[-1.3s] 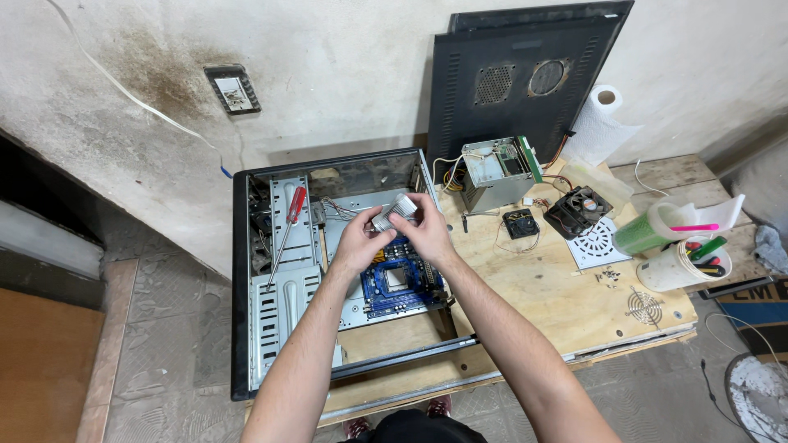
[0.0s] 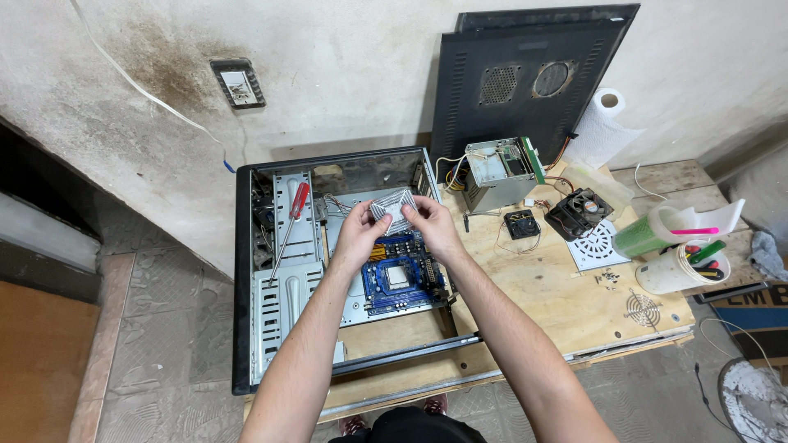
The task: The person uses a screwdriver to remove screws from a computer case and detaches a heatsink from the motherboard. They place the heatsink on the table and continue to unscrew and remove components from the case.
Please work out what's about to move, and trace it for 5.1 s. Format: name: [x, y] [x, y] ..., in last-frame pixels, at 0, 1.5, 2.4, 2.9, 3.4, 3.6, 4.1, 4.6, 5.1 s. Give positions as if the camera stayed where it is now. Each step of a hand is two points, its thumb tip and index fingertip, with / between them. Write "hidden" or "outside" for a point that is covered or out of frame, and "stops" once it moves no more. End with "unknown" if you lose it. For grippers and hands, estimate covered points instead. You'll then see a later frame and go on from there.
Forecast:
square aluminum heatsink: [394, 212] [404, 210] [489, 231] [491, 223] [488, 221] [488, 229] stops
left hand: [391, 215]/[378, 199] [395, 236]/[399, 211] [412, 243]/[416, 220] [410, 242]/[414, 226] [410, 237]/[414, 227] [407, 232]/[411, 228] [390, 240]/[393, 238] [384, 273]/[380, 274] [384, 269]/[381, 260]
right hand: [401, 205]/[403, 197] [413, 203]/[413, 184] [470, 235]/[489, 239] [471, 230]/[503, 231] [474, 220]/[502, 218] [475, 206]/[482, 205] [403, 218]/[402, 216] [405, 211]/[404, 212] [406, 211]/[405, 213]

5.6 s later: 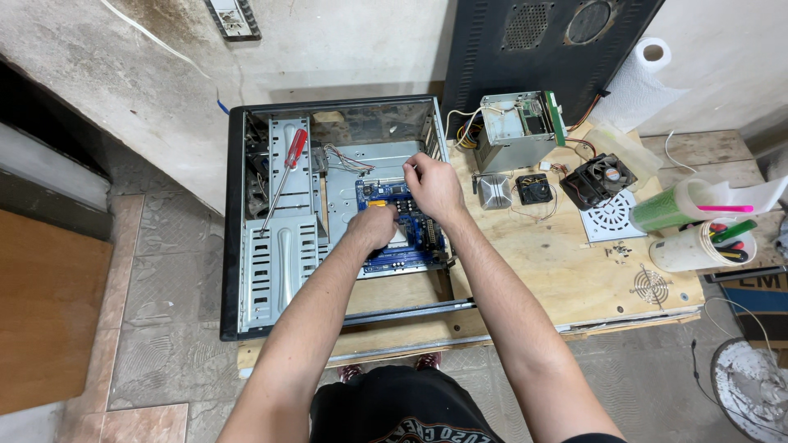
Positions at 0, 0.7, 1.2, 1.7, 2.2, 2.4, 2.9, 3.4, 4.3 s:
square CPU chip: [398, 235] [398, 235] [398, 235] [398, 235] [398, 235] [398, 235] hidden hidden [401, 192]
left hand: [395, 223]/[395, 221] [397, 236]/[394, 232] [398, 243]/[394, 238] [397, 240]/[395, 227] [391, 229]/[393, 226] [395, 230]/[395, 227] [395, 237]/[398, 237] [401, 225]/[396, 205] [396, 179]/[400, 178]
right hand: [407, 166]/[407, 167] [409, 167]/[408, 169] [410, 167]/[409, 169] [409, 167]/[409, 169] [408, 167]/[408, 169] [409, 168]/[409, 169] [409, 168]/[409, 169] [406, 168]/[406, 169] [407, 182]/[406, 179]

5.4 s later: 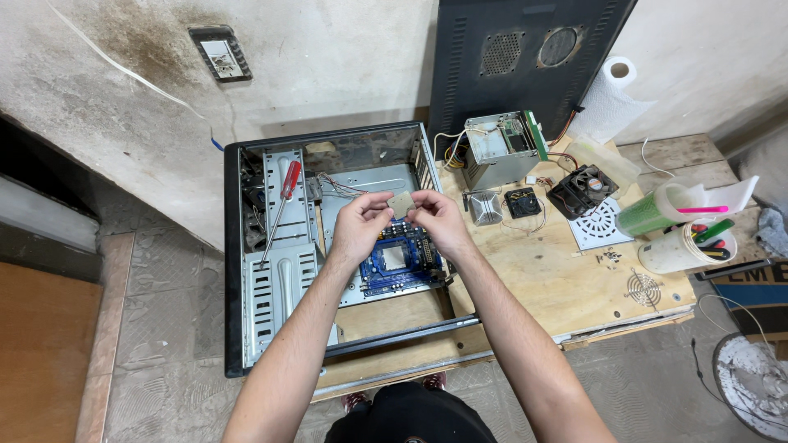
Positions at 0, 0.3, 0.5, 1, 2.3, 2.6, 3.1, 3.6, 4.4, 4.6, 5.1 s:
square CPU chip: [400, 204] [406, 207] [407, 208] [396, 204] [494, 206] stops
left hand: [391, 211]/[390, 192] [397, 214]/[398, 196] [398, 216]/[399, 197] [385, 210]/[384, 186] [404, 222]/[410, 210] [403, 223]/[408, 211] [406, 220]/[411, 212] [390, 207]/[393, 204] [391, 267]/[393, 266] stops
right hand: [406, 214]/[405, 198] [412, 213]/[408, 202] [412, 213]/[408, 203] [404, 213]/[404, 200] [487, 213]/[491, 205] [480, 214]/[486, 208] [502, 195]/[492, 194] [434, 201]/[421, 201] [421, 198]/[415, 200] stops

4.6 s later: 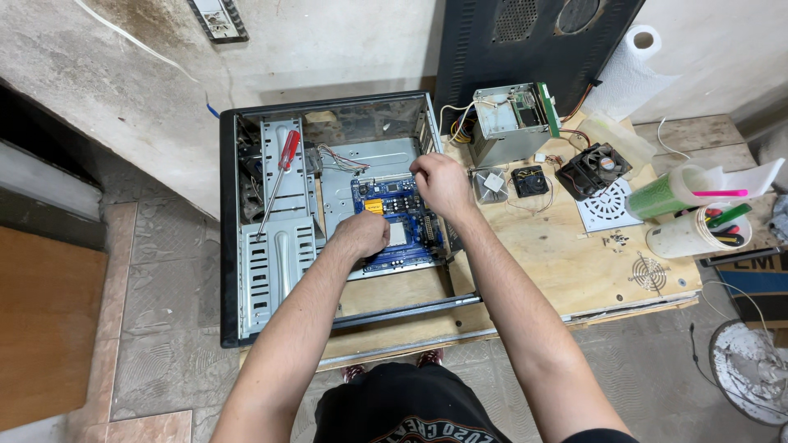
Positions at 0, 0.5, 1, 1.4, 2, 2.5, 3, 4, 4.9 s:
left hand: [386, 243]/[390, 243] [388, 241]/[391, 242] [387, 244]/[390, 244] [385, 239]/[389, 240] [376, 239]/[377, 239] [373, 237]/[377, 242] [373, 237]/[377, 241] [381, 242]/[377, 228] [327, 178]/[331, 177]

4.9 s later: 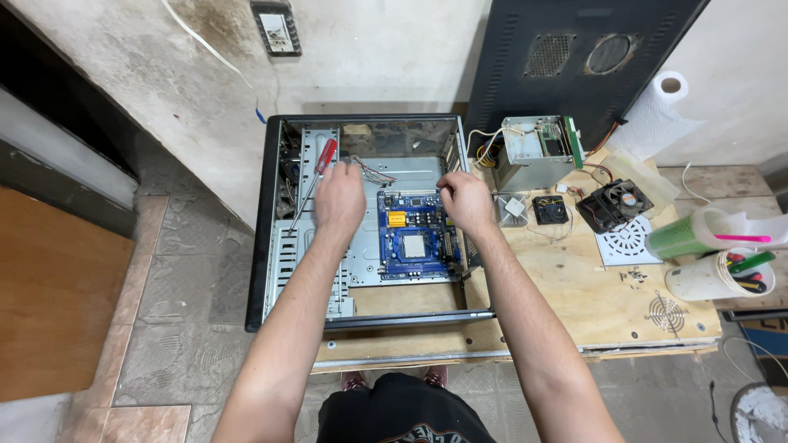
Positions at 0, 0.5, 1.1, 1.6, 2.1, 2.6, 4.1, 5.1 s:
red-handled screwdriver: [313, 183] [342, 159] [460, 213] [457, 225] [461, 228] [462, 245] [458, 246] hidden
left hand: [360, 183]/[362, 184] [328, 176]/[334, 171] [461, 236]/[461, 235] [452, 244]/[446, 246] [452, 248]/[448, 250] [460, 260]/[454, 254] stops
right hand: [444, 187]/[438, 188] [443, 186]/[435, 186] [451, 202]/[459, 195] [450, 213]/[462, 219] [452, 213]/[468, 218] [458, 242]/[465, 235] [467, 241]/[472, 237] [467, 243]/[472, 238]

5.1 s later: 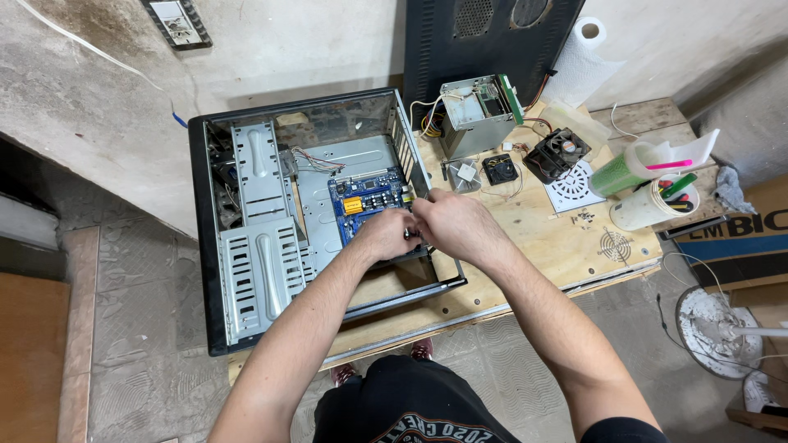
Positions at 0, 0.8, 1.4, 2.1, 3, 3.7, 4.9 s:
red-handled screwdriver: hidden hidden [426, 223] [442, 197] [531, 194] [619, 252] [568, 215]
left hand: [421, 243]/[415, 235] [418, 244]/[412, 238] [401, 250]/[409, 231] [398, 234]/[397, 232] [507, 204]/[517, 203] [587, 244]/[582, 248] [591, 213]/[592, 217]
right hand: [424, 223]/[428, 217] [423, 229]/[433, 222] [435, 222]/[437, 216] [462, 199]/[460, 187] [537, 240]/[530, 221] [621, 291]/[620, 278] [573, 255]/[571, 240]

